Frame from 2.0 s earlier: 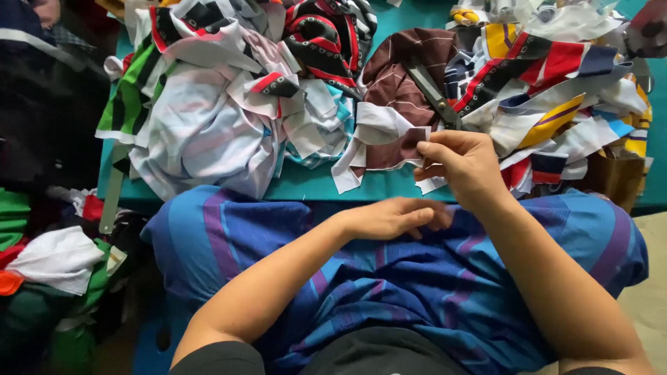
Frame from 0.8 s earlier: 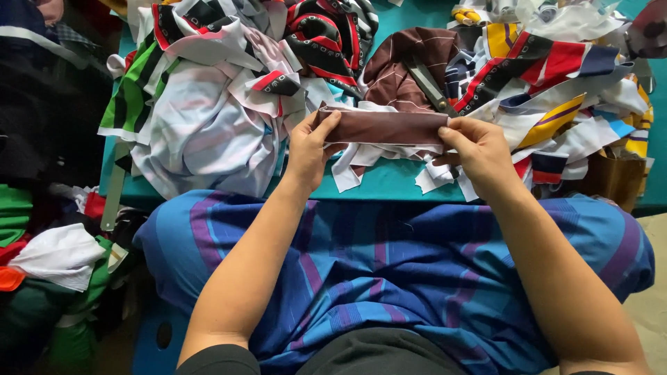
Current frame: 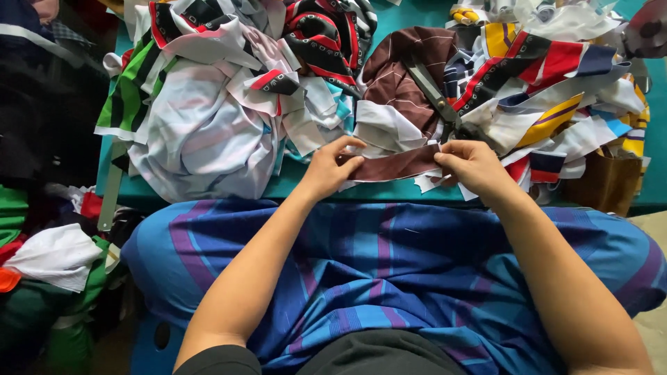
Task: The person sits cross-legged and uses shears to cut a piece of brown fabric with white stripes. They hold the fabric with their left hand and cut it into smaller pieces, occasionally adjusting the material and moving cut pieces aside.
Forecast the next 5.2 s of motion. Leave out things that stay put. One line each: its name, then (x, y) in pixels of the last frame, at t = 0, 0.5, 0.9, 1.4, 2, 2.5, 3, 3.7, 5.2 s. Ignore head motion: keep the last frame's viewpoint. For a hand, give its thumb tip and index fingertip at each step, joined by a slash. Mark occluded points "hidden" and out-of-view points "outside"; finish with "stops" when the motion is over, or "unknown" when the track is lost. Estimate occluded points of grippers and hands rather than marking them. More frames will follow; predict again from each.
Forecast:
small brown fabric strip: (396, 166) (398, 155) (386, 156) (386, 133) (387, 134) (392, 151) (391, 151) stops
left hand: (366, 159)/(368, 143) (356, 160)/(356, 144) (339, 160)/(341, 154) (346, 134)/(344, 125) (351, 119)/(348, 115) (387, 152)/(383, 151) (387, 154)/(384, 153) (388, 160)/(387, 157) (396, 174)/(386, 162)
right hand: (436, 156)/(433, 161) (448, 146)/(443, 148) (430, 159)/(424, 150) (447, 137)/(445, 134) (429, 125)/(430, 125) (398, 155)/(397, 153) (396, 153)/(396, 152) (391, 154)/(394, 154) (388, 154)/(395, 153)

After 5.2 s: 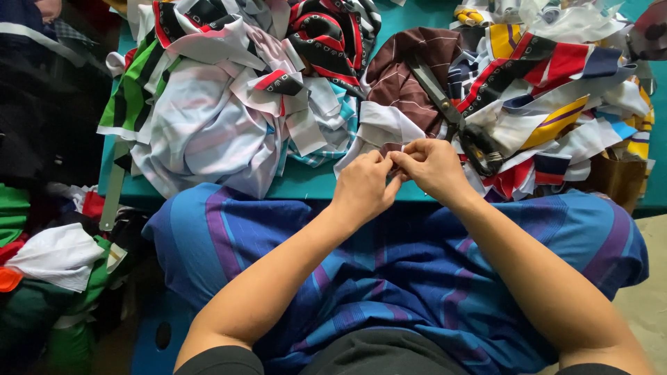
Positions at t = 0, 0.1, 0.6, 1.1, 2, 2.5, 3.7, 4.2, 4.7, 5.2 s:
small brown fabric strip: (391, 153) (390, 153) (402, 144) (381, 138) (387, 144) (391, 153) (396, 154) (396, 156) (396, 152) (398, 140)
left hand: (401, 175)/(390, 164) (404, 182)/(392, 156) (416, 173)/(420, 192) (366, 120)/(380, 114) (369, 138)/(366, 135) (392, 157)/(387, 155) (390, 153)/(396, 148) (387, 154)/(395, 146) (395, 159)/(396, 148) (389, 136)/(396, 141)
right hand: (393, 155)/(399, 155) (391, 155)/(396, 154) (410, 136)/(405, 133) (407, 143)/(404, 142) (415, 145)/(411, 141) (396, 157)/(399, 153) (396, 154)/(401, 154) (398, 152)/(400, 153) (395, 154)/(401, 154) (406, 137)/(402, 134)

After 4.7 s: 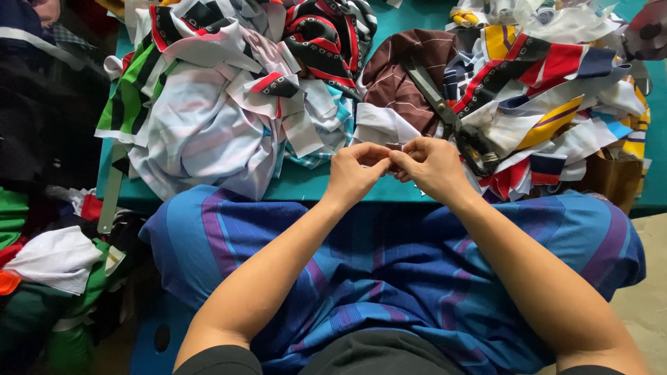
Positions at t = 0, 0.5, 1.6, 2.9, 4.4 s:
small brown fabric strip: (392, 153) (393, 141) (391, 140) (393, 138) (388, 145)
left hand: (390, 160)/(392, 149) (385, 138)/(391, 143) (392, 145)/(387, 153) (386, 144)/(390, 149) (383, 138)/(383, 149)
right hand: (391, 155)/(397, 155) (401, 138)/(397, 135) (397, 145)/(393, 139) (395, 145)/(390, 138) (386, 150)/(384, 149)

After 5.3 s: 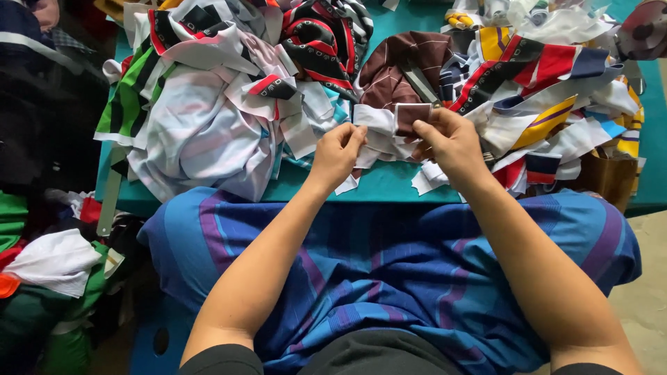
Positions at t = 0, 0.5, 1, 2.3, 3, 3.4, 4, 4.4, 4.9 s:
small brown fabric strip: (412, 119) (382, 140) (383, 145) (604, 30) hidden hidden hidden hidden hidden
left hand: (362, 128)/(365, 143) (373, 142)/(376, 131) (381, 145)/(381, 140) (378, 179)/(375, 168) (378, 175)/(371, 165) (380, 175)/(372, 166) (381, 144)/(375, 142) (550, 277)/(530, 256) (451, 258)/(454, 192)
right hand: (414, 121)/(411, 119) (388, 155)/(382, 135) (396, 154)/(384, 136) (604, 40)/(616, 36) (533, 12)/(545, 5) (554, 14)/outside (422, 197)/(407, 171) (384, 197)/(368, 184) (370, 211)/(364, 187)

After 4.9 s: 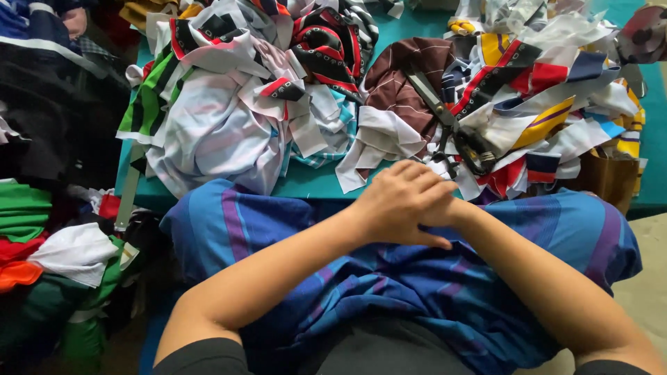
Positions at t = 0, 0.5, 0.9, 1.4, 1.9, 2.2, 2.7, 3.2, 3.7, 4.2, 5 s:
black-handled shears: (446, 120) (446, 120) (446, 120) (446, 120) (446, 120) (446, 120) (444, 120) (439, 122) (476, 99) (475, 101) (426, 140)
left hand: (453, 249)/(457, 186) (418, 227)/(429, 170) (386, 198)/(385, 174) (386, 201)/(383, 182) (384, 202)/(387, 180) (402, 184)/(396, 179) (389, 173)/(375, 171) (375, 134)/(399, 118) (380, 158)/(382, 142) (372, 111)/(365, 121) (342, 91)/(355, 116)
right hand: (377, 207)/(370, 185) (369, 202)/(370, 194) (492, 160)/(512, 145) (449, 157)/(445, 177) (552, 150)/(533, 128) (532, 141)/(510, 143) (443, 149)/(454, 120) (435, 139)/(451, 118) (466, 113)/(478, 107) (450, 108)/(454, 115) (413, 146)/(424, 143)

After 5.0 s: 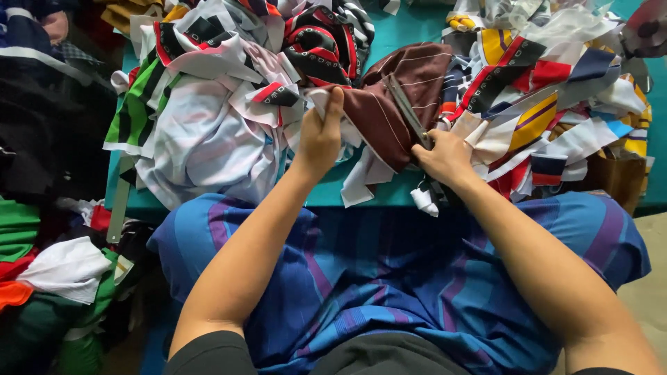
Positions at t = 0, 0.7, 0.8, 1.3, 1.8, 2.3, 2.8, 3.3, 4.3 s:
black-handled shears: (426, 141) (412, 159) (406, 146) (498, 93) (510, 97) (470, 145) (428, 139) (419, 140) (384, 165)
large brown fabric with white stripes: (396, 107) (388, 105) (387, 105) (387, 111) (399, 121) (412, 121) (367, 119) (300, 121) (310, 130)
left hand: (337, 96)/(352, 121) (377, 118)/(387, 122) (375, 117)/(389, 125) (282, 71)/(262, 103) (311, 149)/(283, 149) (390, 188)/(387, 134) (310, 90)/(319, 87) (147, 72)/(164, 54) (244, 47)/(251, 69)
right hand: (412, 147)/(423, 143) (393, 156)/(399, 146) (398, 155)/(408, 151) (478, 109)/(480, 107) (495, 110)/(502, 106) (447, 137)/(447, 142) (410, 154)/(410, 135) (408, 148)/(412, 131) (373, 173)/(381, 159)

